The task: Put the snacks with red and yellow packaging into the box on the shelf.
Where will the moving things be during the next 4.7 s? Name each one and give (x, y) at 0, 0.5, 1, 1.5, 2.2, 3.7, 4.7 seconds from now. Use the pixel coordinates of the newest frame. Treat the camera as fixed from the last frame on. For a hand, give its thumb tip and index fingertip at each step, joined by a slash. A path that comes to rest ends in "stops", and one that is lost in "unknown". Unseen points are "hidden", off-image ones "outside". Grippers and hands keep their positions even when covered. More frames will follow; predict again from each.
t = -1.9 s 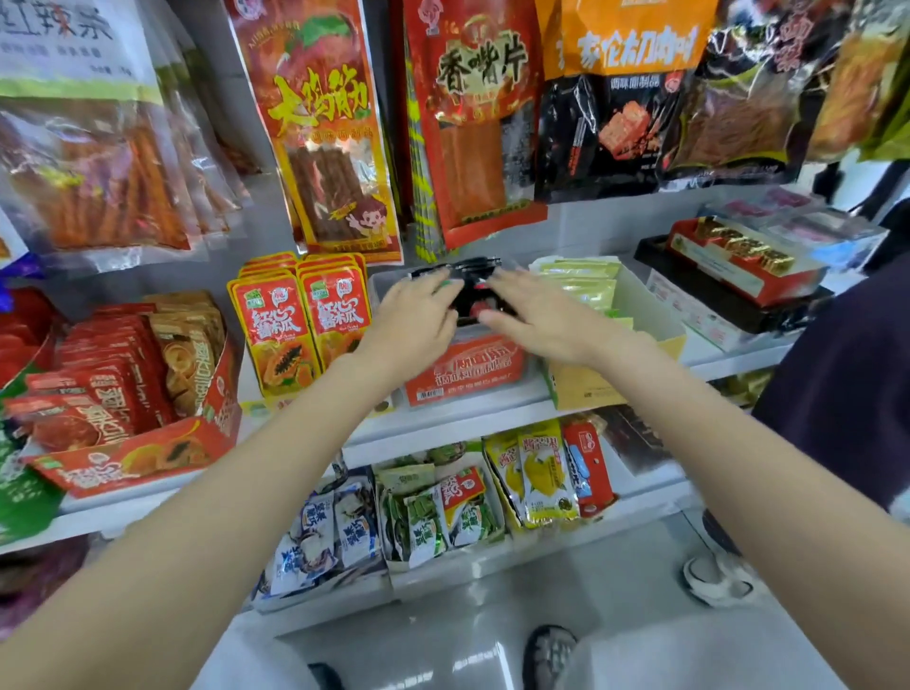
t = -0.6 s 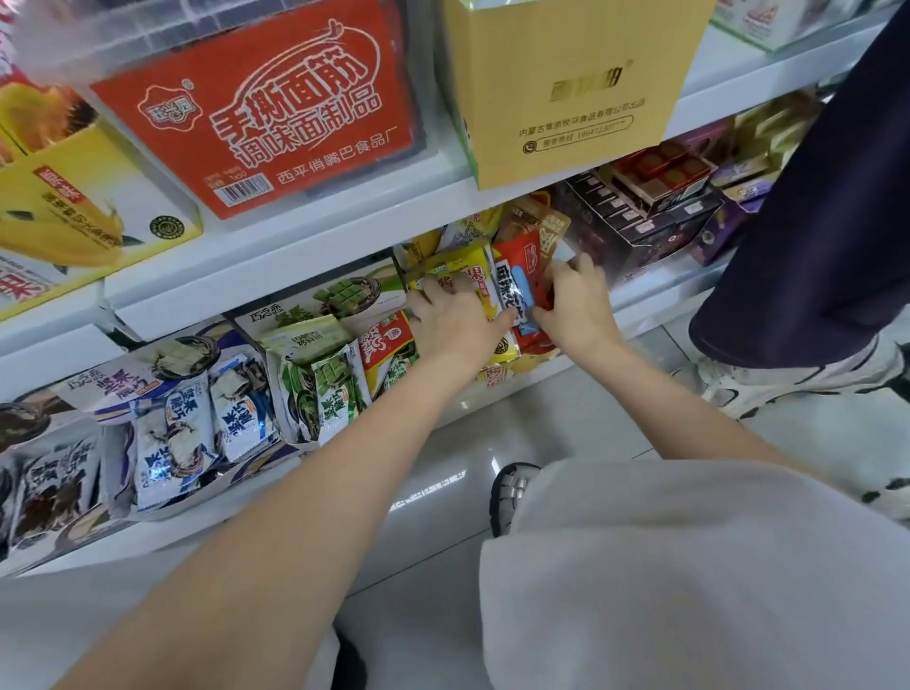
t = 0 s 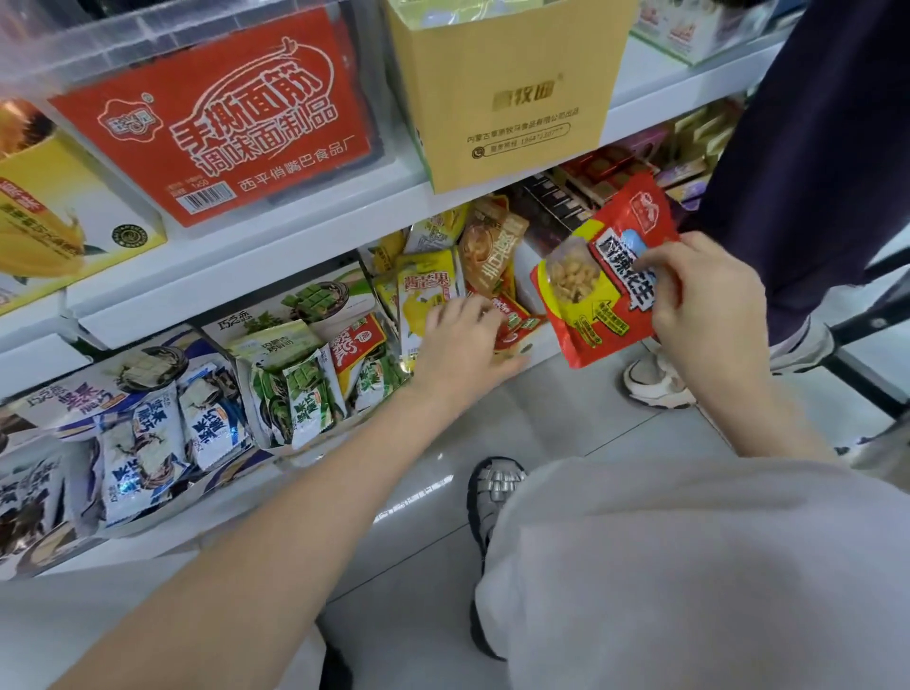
red and yellow peanut packet: (603, 273) (592, 325) (500, 391) hidden hidden outside hidden
red and yellow papaya packet: (513, 320) (518, 302) (381, 176) hidden outside outside outside
left hand: (525, 348)/(501, 312) (513, 295)/(503, 305) (384, 168)/(395, 197) outside unknown
right hand: (664, 265)/(639, 260) (633, 309)/(602, 290) (400, 320)/(449, 239) unknown

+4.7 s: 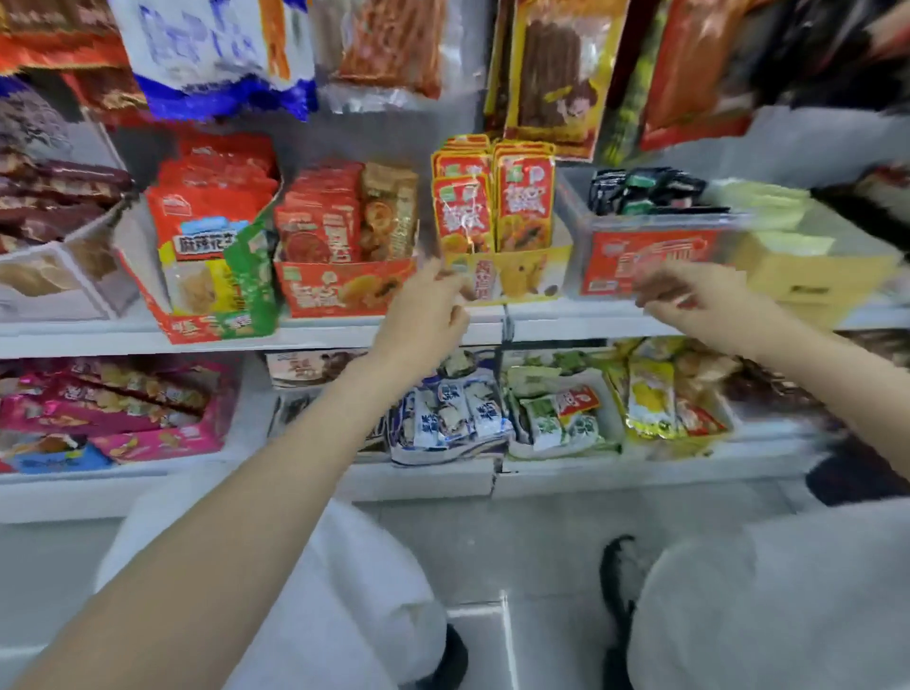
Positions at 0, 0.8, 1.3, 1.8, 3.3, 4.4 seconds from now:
red dried tofu packet: hidden hidden (695, 406) (774, 387) (371, 198) (321, 230)
bunch of tan dried tofu packets: hidden (725, 369) (725, 369) (740, 404) (229, 185) (219, 195)
left hand: (458, 298)/(470, 291) (650, 400)/(663, 380) (675, 413)/(680, 407) (705, 394)/(690, 368) (248, 213)/(227, 205) (226, 227)/(204, 222)
right hand: (646, 308)/(634, 294) (703, 408)/(710, 395) (713, 417)/(709, 414) (811, 408)/(813, 405) (392, 233)/(374, 168) (341, 226)/(319, 185)

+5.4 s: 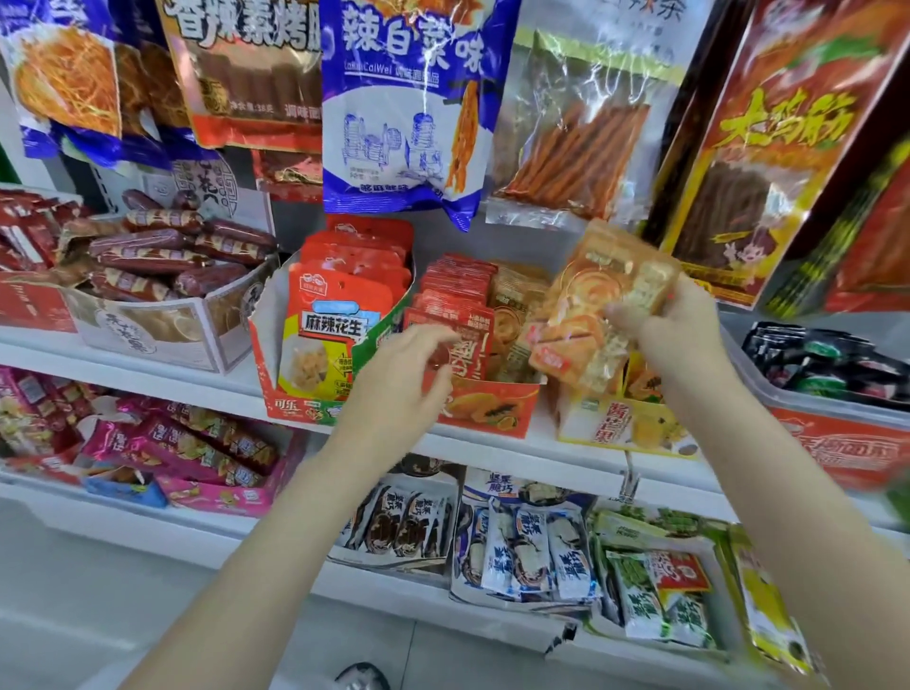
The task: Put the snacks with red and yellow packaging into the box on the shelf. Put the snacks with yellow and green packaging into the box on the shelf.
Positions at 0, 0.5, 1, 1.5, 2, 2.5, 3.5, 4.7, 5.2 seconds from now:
bunch of tan dried tofu packets: (600, 306) (514, 316) (516, 326) (510, 336) stops
tan dried tofu packet: hidden hidden hidden hidden hidden hidden (881, 601) outside (711, 488)
red and yellow papaya packet: hidden hidden hidden hidden hidden hidden hidden outside (666, 449)
left hand: (446, 362)/(463, 333) (455, 352)/(473, 329) (480, 345)/(473, 280) (488, 351)/(467, 287) (487, 350)/(467, 286) (488, 345)/(463, 285) (735, 611)/(763, 568) (904, 633)/(909, 626) (693, 449)/(678, 432)
right hand: (601, 301)/(615, 271) (520, 291)/(537, 283) (522, 326)/(535, 275) (517, 365)/(523, 304) (523, 332)/(544, 292) (505, 353)/(520, 276) (863, 670)/(876, 646) outside (754, 454)/(759, 458)

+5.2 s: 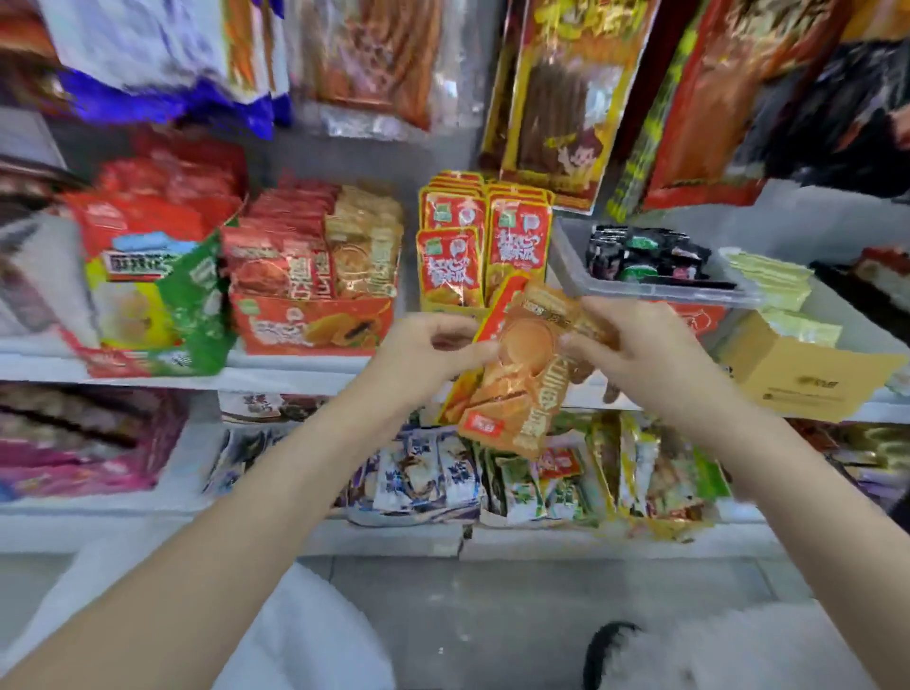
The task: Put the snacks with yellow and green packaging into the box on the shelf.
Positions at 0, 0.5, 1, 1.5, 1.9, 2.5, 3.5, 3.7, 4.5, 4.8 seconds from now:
tan dried tofu packet: (523, 370) (366, 209) (347, 224) (362, 243) (346, 239) (359, 249) (359, 249) (359, 249) (359, 249) hidden
red and yellow papaya packet: (483, 341) (231, 282) (221, 268) (218, 263) (215, 269) (373, 312) (511, 258) stops
left hand: (503, 337)/(494, 325) (207, 256)/(211, 260) (196, 243)/(200, 246) (193, 238)/(194, 241) (186, 244)/(193, 246) (344, 276)/(348, 270) (496, 289)/(460, 316) (486, 276)/(457, 319) (583, 432)/(597, 417) (602, 469)/(602, 459)
right hand: (558, 334)/(563, 338) (398, 171)/(375, 160) (370, 169)/(354, 161) (379, 247)/(384, 235) (322, 258)/(323, 259) (382, 287)/(375, 266) (557, 243)/(537, 209) (526, 266)/(499, 257) (729, 444)/(712, 421) (678, 480)/(673, 458)

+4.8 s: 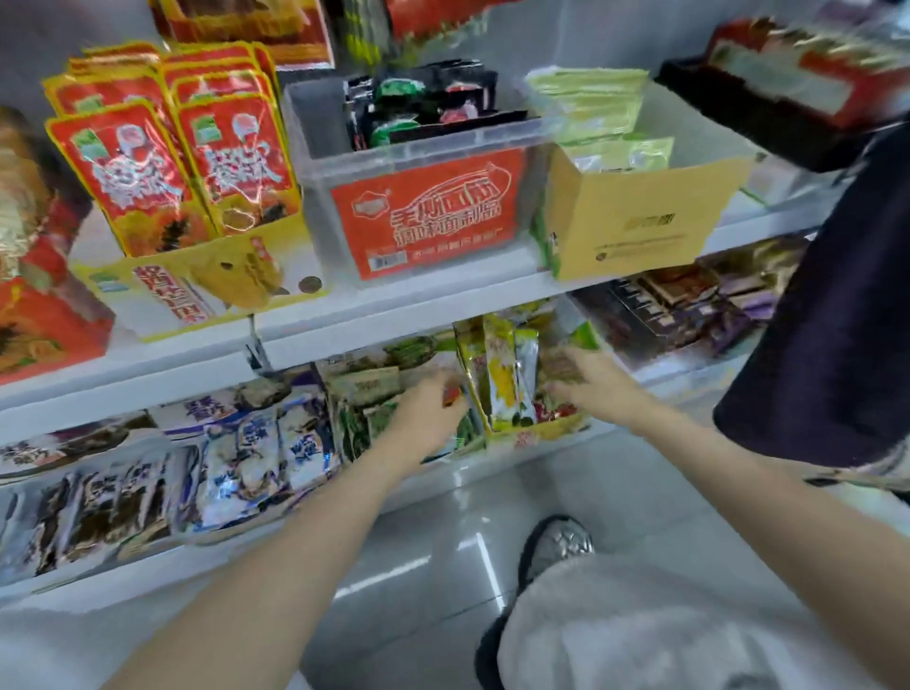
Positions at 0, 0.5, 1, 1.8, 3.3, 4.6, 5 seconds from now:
yellow mango snack packets: (509, 370) (493, 359) (521, 352) (642, 363) (507, 386) stops
tan dried tofu packet: hidden hidden hidden (541, 379) (461, 368) (471, 292) (445, 234)
pale yellow and green snack packet: (576, 346) (576, 346) (576, 346) (576, 346) (563, 377) (560, 191) (562, 199)
left hand: (466, 395)/(469, 382) (475, 388)/(474, 370) (473, 411)/(475, 385) (531, 395)/(536, 350) (444, 369)/(449, 352) (454, 220)/(480, 238) (463, 215)/(452, 188)
right hand: (549, 382)/(545, 357) (487, 393)/(504, 373) (517, 362)/(530, 354) (622, 375)/(652, 359) (566, 394)/(597, 367) (638, 233)/(684, 90) (548, 142)/(564, 124)

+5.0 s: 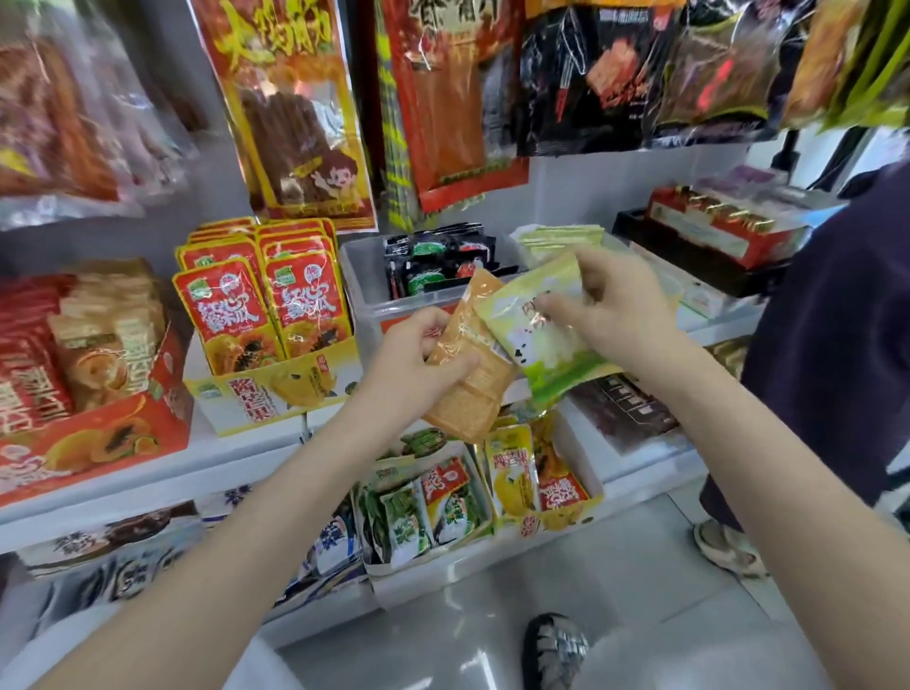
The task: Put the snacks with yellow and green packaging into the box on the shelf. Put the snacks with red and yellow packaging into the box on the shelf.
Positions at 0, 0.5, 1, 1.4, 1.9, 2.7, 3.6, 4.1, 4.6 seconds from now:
yellow mango snack packets: (510, 472) (510, 472) (510, 472) (510, 472) (510, 472) (510, 472) (510, 472) (510, 472) (503, 456)
tan dried tofu packet: (472, 363) (453, 364) (477, 373) (371, 395) (36, 338) (45, 344) (56, 374) hidden hidden
pale yellow and green snack packet: (547, 330) (585, 295) (593, 291) (593, 291) (593, 291) (593, 291) (593, 291) (593, 291) hidden
left hand: (480, 344)/(472, 327) (443, 352)/(441, 335) (442, 388)/(444, 376) (353, 398)/(345, 347) (74, 420)/(41, 361) (45, 410)/(32, 337) (141, 491)/(154, 447) (456, 511)/(462, 482) (511, 494)/(519, 467)
right hand: (536, 297)/(545, 286) (610, 275)/(590, 270) (490, 331)/(464, 369) (431, 360)/(399, 319) (161, 284)/(127, 272) (117, 294)/(99, 283) (318, 383)/(301, 334) (573, 484)/(574, 462) (563, 457)/(564, 416)

